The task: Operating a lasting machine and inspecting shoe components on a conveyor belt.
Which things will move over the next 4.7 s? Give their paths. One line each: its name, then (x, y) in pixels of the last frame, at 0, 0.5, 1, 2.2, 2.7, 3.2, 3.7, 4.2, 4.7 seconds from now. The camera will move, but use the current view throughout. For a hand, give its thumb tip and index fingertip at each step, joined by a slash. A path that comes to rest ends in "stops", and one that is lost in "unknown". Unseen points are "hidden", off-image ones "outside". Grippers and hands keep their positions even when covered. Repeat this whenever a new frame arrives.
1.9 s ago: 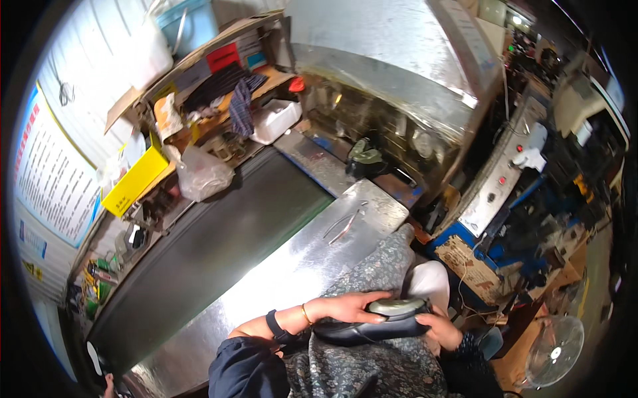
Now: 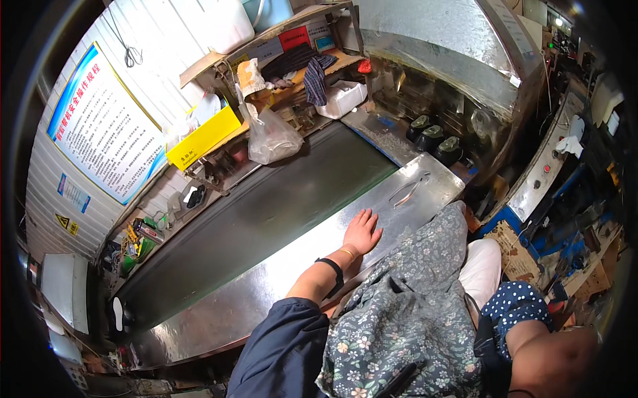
yellow shoebox of supplies: (202, 134) (202, 134) (202, 134) (202, 134) (202, 131) (202, 135) (206, 141) (310, 216) (336, 225)
bunch of grey and red sheet pieces: hidden hidden hidden (216, 86) (216, 86) (216, 86) (216, 86) (216, 86) (347, 217)
left hand: (380, 231)/(375, 215) (380, 228)/(375, 214) (380, 230)/(375, 217) (364, 226)/(366, 220) (219, 139)/(207, 123) (208, 138)/(204, 135) (212, 152)/(201, 146) (318, 260)/(314, 260) (353, 251)/(340, 219)

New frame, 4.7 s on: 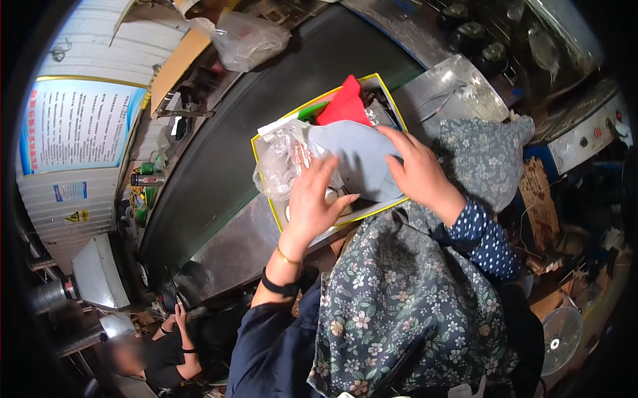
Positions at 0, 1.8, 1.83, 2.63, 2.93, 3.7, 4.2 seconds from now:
small white bottle: hidden (438, 196) (439, 195) (443, 194) (447, 193) (441, 229) (432, 264)
bunch of grey and red sheet pieces: (354, 151) (325, 173) stops
left hand: (361, 203)/(342, 163) (310, 197)/(311, 188) (311, 197)/(311, 188) (313, 193)/(313, 187) stops
right hand: (381, 164)/(376, 131) (443, 194)/(418, 166) (445, 194)/(420, 166) (457, 183)/(433, 159) (452, 187)/(431, 159) (467, 384)/(413, 376) (435, 281)/(413, 246)

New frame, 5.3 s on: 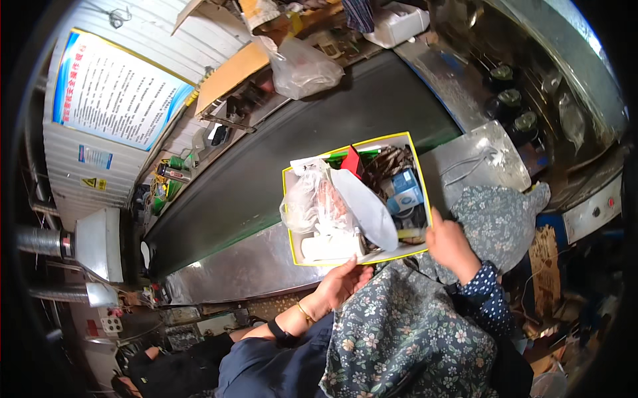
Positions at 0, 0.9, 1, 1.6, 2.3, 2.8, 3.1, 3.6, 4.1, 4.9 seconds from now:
yellow shoebox of supplies: (356, 200) (202, 99) (202, 77) (214, 72) stops
left hand: (350, 257)/(367, 265) (190, 129)/(202, 124) (187, 98)/(200, 96) (455, 237)/(466, 223) (483, 275)/(485, 271) (478, 266)/(474, 263) (477, 264)/(474, 260) (475, 262)/(475, 258) (475, 263)/(475, 259) (479, 268)/(481, 262)
right hand: (429, 229)/(435, 209) (452, 238)/(450, 229) (447, 234)/(444, 224) (437, 241)/(439, 235) (446, 249)/(447, 240) (435, 245)/(436, 234) (434, 244)/(434, 234) (432, 242)/(432, 231) (433, 243)/(433, 231) (438, 246)/(439, 233)

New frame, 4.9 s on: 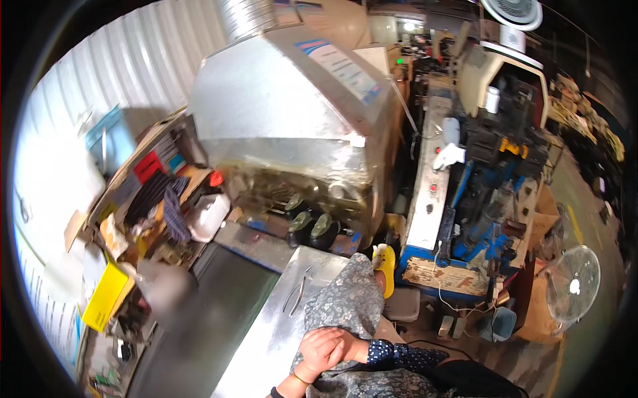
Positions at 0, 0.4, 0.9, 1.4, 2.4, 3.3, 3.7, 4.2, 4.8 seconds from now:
black shoe with white insole: hidden outside outside outside (340, 355) (357, 333) (362, 342) (365, 344) (349, 344)
left hand: (345, 341)/(343, 337) (237, 382)/(226, 375) outside outside (364, 336)/(336, 293) (358, 321)/(344, 289) (352, 311)/(353, 288) (345, 310)/(334, 284) (353, 319)/(334, 291)
right hand: (318, 353)/(311, 345) (317, 350)/(310, 349) (311, 349)/(302, 346) (308, 352)/(302, 349) (350, 313)/(348, 300) (367, 288)/(368, 287) (363, 307)/(365, 301) (349, 307)/(348, 298) (343, 307)/(338, 288)

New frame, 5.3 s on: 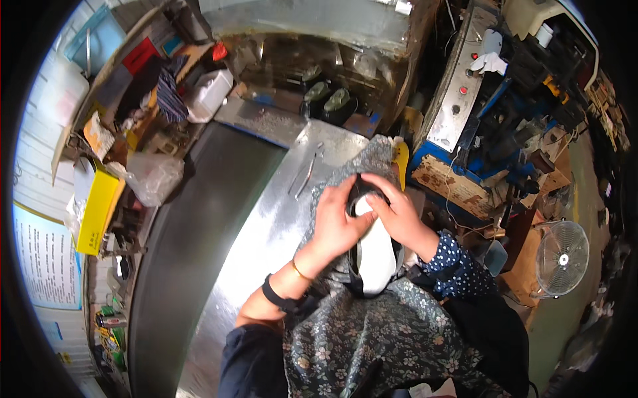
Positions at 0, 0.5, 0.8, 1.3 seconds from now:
right hand: (370, 199)/(366, 177) (410, 208)/(390, 216) (376, 232)/(376, 223) (391, 246)/(389, 260)

